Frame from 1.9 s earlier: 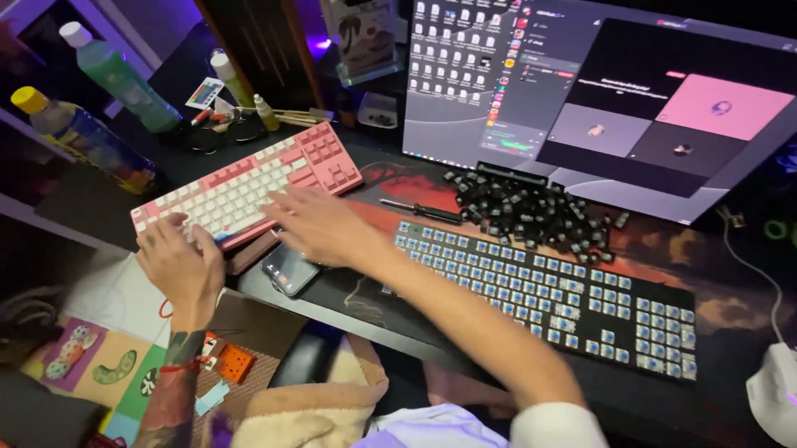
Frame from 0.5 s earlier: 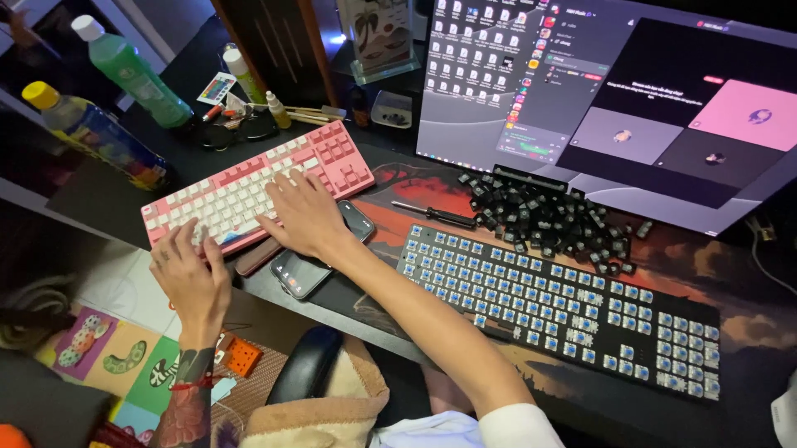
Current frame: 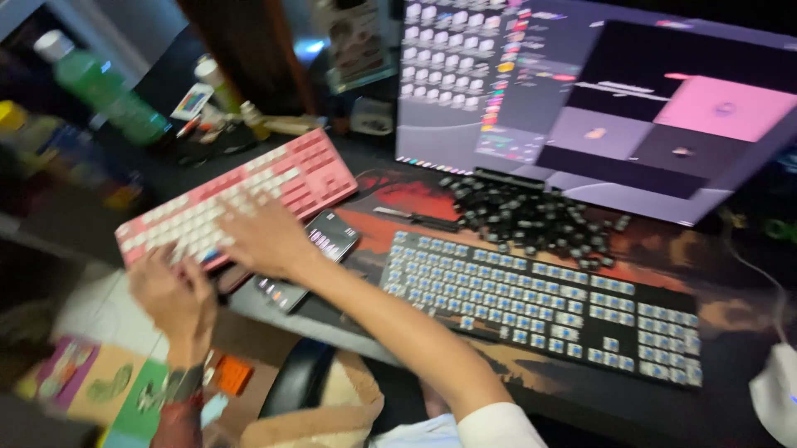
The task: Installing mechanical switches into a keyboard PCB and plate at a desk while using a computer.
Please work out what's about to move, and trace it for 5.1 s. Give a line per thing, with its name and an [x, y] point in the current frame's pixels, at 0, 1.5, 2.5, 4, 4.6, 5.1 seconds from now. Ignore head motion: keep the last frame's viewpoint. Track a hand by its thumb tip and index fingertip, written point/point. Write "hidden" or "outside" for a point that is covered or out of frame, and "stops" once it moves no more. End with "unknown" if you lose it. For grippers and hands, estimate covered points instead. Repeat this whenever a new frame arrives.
left hand: [184, 258]/[173, 247] [192, 258]/[180, 241] [192, 259]/[173, 241] [205, 246]/[196, 230] [205, 254]/[187, 234] [199, 247]/[177, 232]
right hand: [216, 248]/[214, 217] [248, 236]/[240, 201] [210, 245]/[201, 231] [231, 230]/[230, 181] [219, 236]/[215, 225] [222, 232]/[226, 212]

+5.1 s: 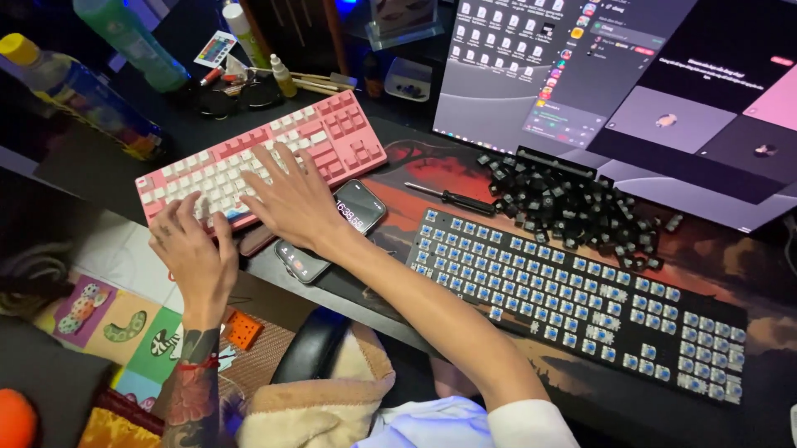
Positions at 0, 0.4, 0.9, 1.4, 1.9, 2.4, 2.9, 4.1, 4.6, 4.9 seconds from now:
left hand: [218, 214]/[196, 196] [218, 206]/[209, 191] [206, 221]/[179, 196] [204, 223]/[185, 203] [202, 220]/[168, 200] [210, 223]/[186, 202] [213, 224]/[191, 204] [224, 217]/[199, 191] [225, 209]/[203, 182] [222, 222]/[202, 188]
right hand: [243, 200]/[247, 179] [250, 192]/[253, 163] [271, 205]/[276, 166] [239, 216]/[239, 183] [237, 205]/[229, 161] [258, 212]/[251, 177] [254, 205]/[256, 165] [239, 188]/[253, 169] [250, 189]/[252, 163] [264, 205]/[253, 169]

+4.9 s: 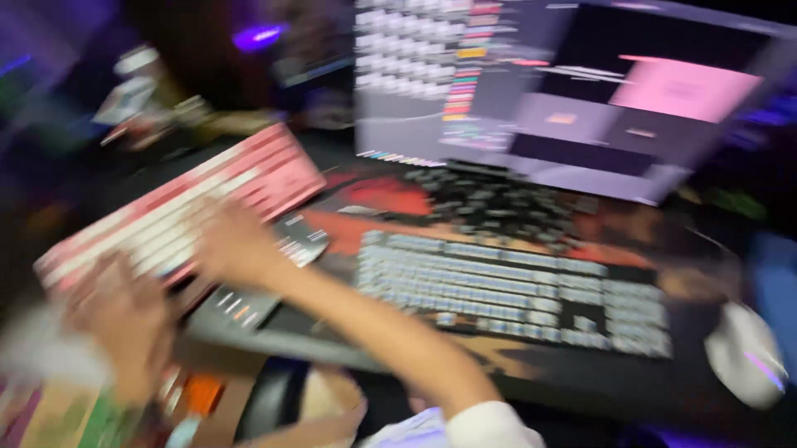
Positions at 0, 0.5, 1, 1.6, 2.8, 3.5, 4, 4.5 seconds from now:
left hand: [152, 284]/[123, 252] [142, 268]/[131, 248] [135, 278]/[125, 262] [139, 306]/[128, 293] [149, 279]/[116, 263] [152, 275]/[119, 254] [134, 285]/[69, 257] [225, 282]/[215, 255]
right hand: [197, 257]/[178, 222] [183, 271]/[171, 248] [194, 230]/[185, 189] [222, 238]/[198, 196] [177, 262]/[172, 233] [157, 258]/[176, 243] [208, 226]/[211, 186] [277, 271]/[270, 237]

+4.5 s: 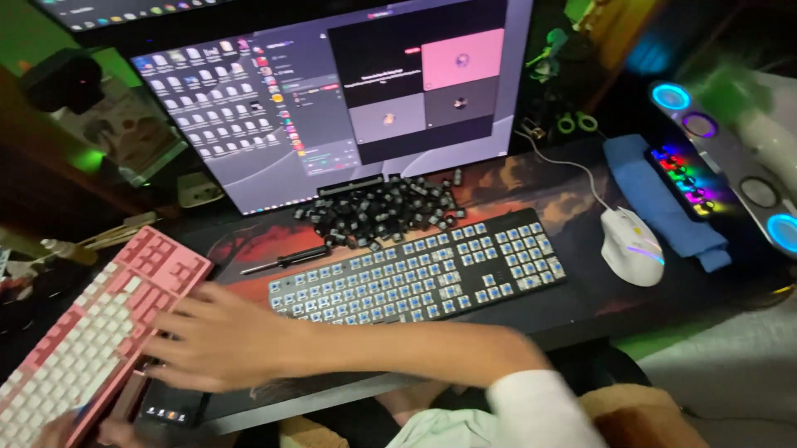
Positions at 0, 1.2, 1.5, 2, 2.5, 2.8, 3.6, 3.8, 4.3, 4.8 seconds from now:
black-handled screwdriver: [286, 260] [286, 260] [286, 260] [286, 260] [286, 260] [286, 260] [306, 244] [257, 259] [242, 301] [252, 306]
white wired mouse: [633, 246] [622, 239] [621, 237] [619, 238] [617, 241] stops
left hand: [130, 401]/[109, 379] [307, 322]/[287, 285] [325, 329]/[300, 284] [343, 340]/[322, 286] [326, 345]/[294, 286] [330, 338]/[297, 283] [303, 255]/[295, 241] [260, 261]/[248, 239] [236, 302]/[212, 275] [248, 307]/[217, 299]
right hand: [148, 374]/[136, 344] [616, 249]/[624, 212] [611, 246]/[623, 210] [608, 246]/[620, 210] [610, 250]/[611, 216] [613, 252]/[611, 220] [610, 246]/[603, 219] [608, 246]/[599, 219] [605, 250]/[599, 221] [609, 255]/[596, 227]

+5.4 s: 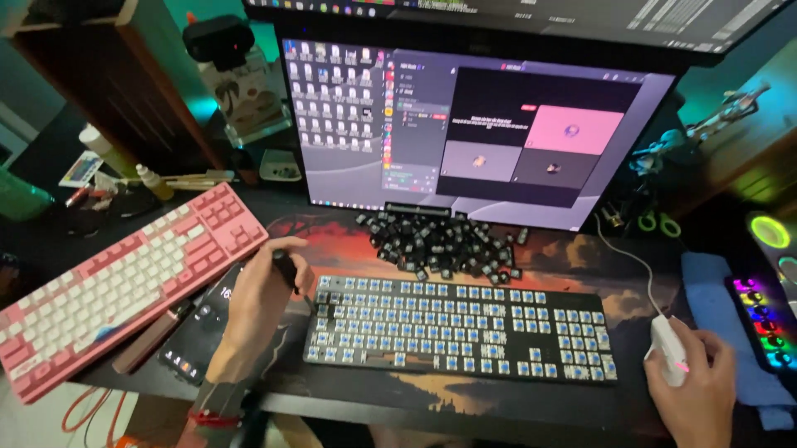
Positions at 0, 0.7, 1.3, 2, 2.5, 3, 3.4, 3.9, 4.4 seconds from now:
left hand: [268, 249]/[307, 245] [303, 253]/[308, 257] [297, 259]/[288, 263] [272, 254]/[306, 259] [267, 249]/[310, 245] [281, 253]/[300, 252] [286, 256]/[295, 261] [290, 258]/[309, 263] [285, 260]/[305, 263]
right hand: [660, 357]/[674, 321] [656, 361]/[679, 330] [660, 367]/[678, 332] [661, 366]/[677, 332] [659, 369]/[675, 332] [659, 363]/[667, 332] [658, 366]/[664, 334] [658, 361]/[663, 327] [657, 358]/[668, 329]

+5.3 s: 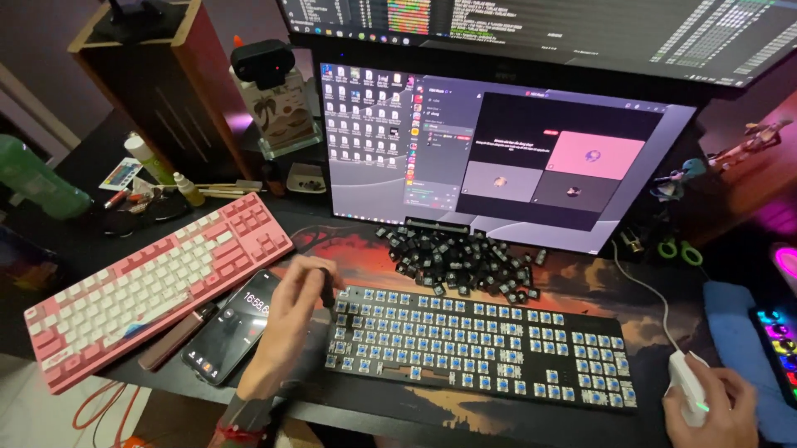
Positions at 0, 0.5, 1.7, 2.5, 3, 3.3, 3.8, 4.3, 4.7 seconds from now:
black-handled screwdriver: [329, 299] [321, 303] [318, 294] [313, 296] [310, 288] [316, 295] [312, 291] [311, 296] [319, 299]
left hand: [322, 273]/[334, 280] [318, 273]/[316, 277] [290, 261]/[333, 260] [311, 269]/[309, 282] [314, 271]/[313, 281] [287, 262]/[330, 267] [294, 264]/[330, 264] [309, 268]/[310, 275] [307, 271]/[313, 278]
right hand: [676, 392]/[687, 357] [680, 399]/[698, 361] [679, 398]/[697, 360] [681, 398]/[691, 360] [678, 396]/[699, 362] [676, 395]/[697, 360] [678, 395]/[687, 363] [680, 398]/[701, 366] [677, 398]/[695, 361]

